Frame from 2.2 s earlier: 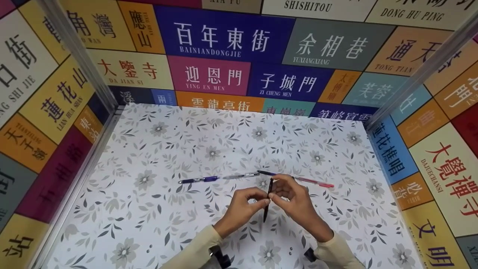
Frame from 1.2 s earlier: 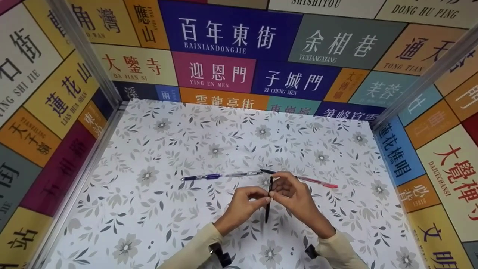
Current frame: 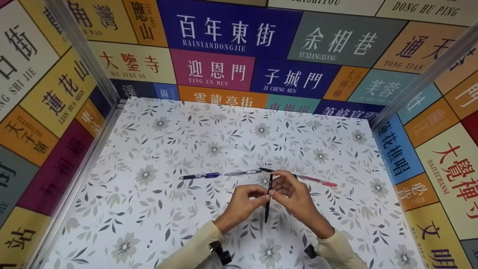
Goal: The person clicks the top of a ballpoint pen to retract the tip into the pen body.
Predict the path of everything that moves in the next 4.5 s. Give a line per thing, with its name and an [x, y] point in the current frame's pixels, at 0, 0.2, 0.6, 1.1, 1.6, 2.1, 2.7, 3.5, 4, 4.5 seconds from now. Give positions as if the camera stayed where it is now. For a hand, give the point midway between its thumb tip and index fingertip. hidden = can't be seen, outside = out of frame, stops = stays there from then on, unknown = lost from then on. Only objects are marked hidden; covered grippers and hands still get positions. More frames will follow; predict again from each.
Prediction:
black pen: [268, 198] [268, 198] [267, 196] [254, 183] [241, 178] [230, 174] [216, 167] [203, 161] stops
left hand: [276, 192] [276, 191] [275, 190] [260, 179] [249, 174] [239, 170] [225, 163] [213, 158] stops
right hand: [274, 180] [274, 179] [275, 177] [283, 178] [292, 180] [299, 180] [305, 180] [309, 183] [309, 183] [314, 183]

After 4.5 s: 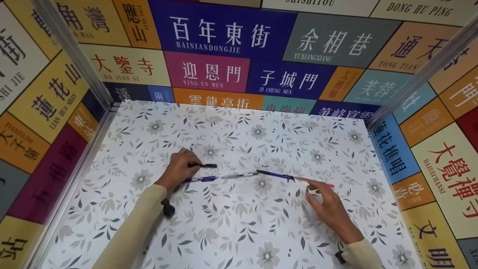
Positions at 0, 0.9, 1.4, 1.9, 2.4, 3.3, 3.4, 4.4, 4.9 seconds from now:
clear pen: [239, 176] [239, 176] [239, 176] [239, 176] [242, 175] [242, 175] [242, 175] [245, 177] [250, 180]
left hand: [207, 163] [221, 163] [233, 168] [239, 170] [245, 174] [243, 172] [242, 172] [245, 177] [254, 180]

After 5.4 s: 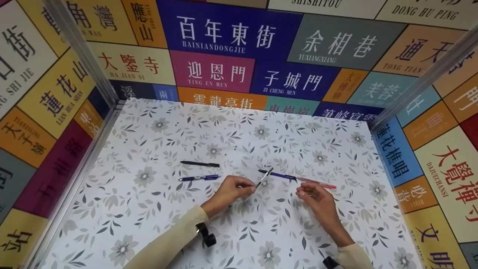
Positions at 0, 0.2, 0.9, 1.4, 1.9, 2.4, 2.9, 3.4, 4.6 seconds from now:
clear pen: [258, 185] [259, 186] [267, 192] [269, 196] stops
left hand: [261, 184] [262, 186] [270, 196] [273, 198] stops
right hand: [305, 186] [302, 184] [297, 183] [293, 183] [288, 184] [284, 185] [280, 183] stops

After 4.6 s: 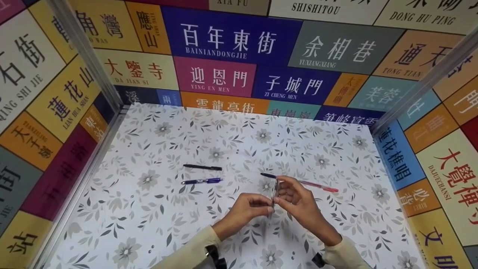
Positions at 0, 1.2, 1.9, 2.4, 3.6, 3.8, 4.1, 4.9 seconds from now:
clear pen: [273, 199] [274, 198] [273, 197] [272, 197] [251, 187] [249, 186] [248, 183] [245, 174]
left hand: [278, 203] [278, 202] [277, 201] [276, 201] [255, 186] [253, 184] [251, 181] [249, 172]
right hand: [280, 185] [280, 184] [280, 182] [280, 183] [292, 182] [293, 182] [296, 184] [311, 190]

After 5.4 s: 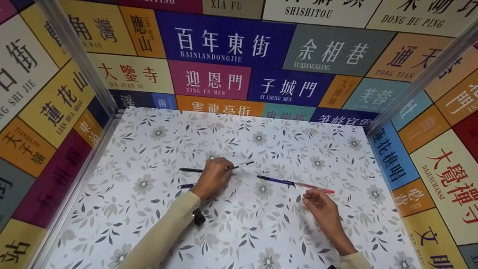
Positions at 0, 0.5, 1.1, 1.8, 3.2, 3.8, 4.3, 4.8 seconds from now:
clear pen: [234, 167] [223, 162] [215, 162] stops
left hand: [238, 166] [226, 161] [219, 159] [217, 159] [254, 166] [264, 171] [270, 172] [274, 173]
right hand: [310, 193] [311, 192] [312, 194] [312, 195] [312, 197] [307, 199] stops

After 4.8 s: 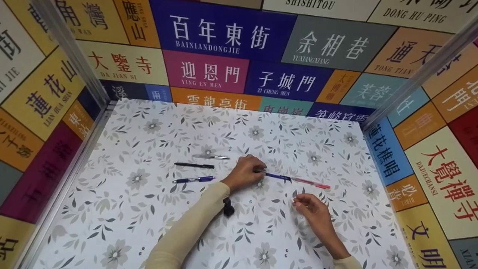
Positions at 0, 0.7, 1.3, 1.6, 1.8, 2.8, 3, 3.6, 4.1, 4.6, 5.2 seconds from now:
blue pen with dark grip: [272, 175] [272, 175] [272, 175] [270, 176] [269, 177] [267, 180] [267, 181] [267, 182] [267, 183] stops
left hand: [270, 168] [275, 170] [274, 174] [272, 174] [271, 175] [270, 179] [269, 180] [268, 181] [268, 181] [270, 183] [270, 185]
right hand: [301, 197] [300, 197] [302, 198] [303, 198] [303, 198] [303, 196] [302, 195] [296, 186] [288, 182] [287, 180] [285, 177]

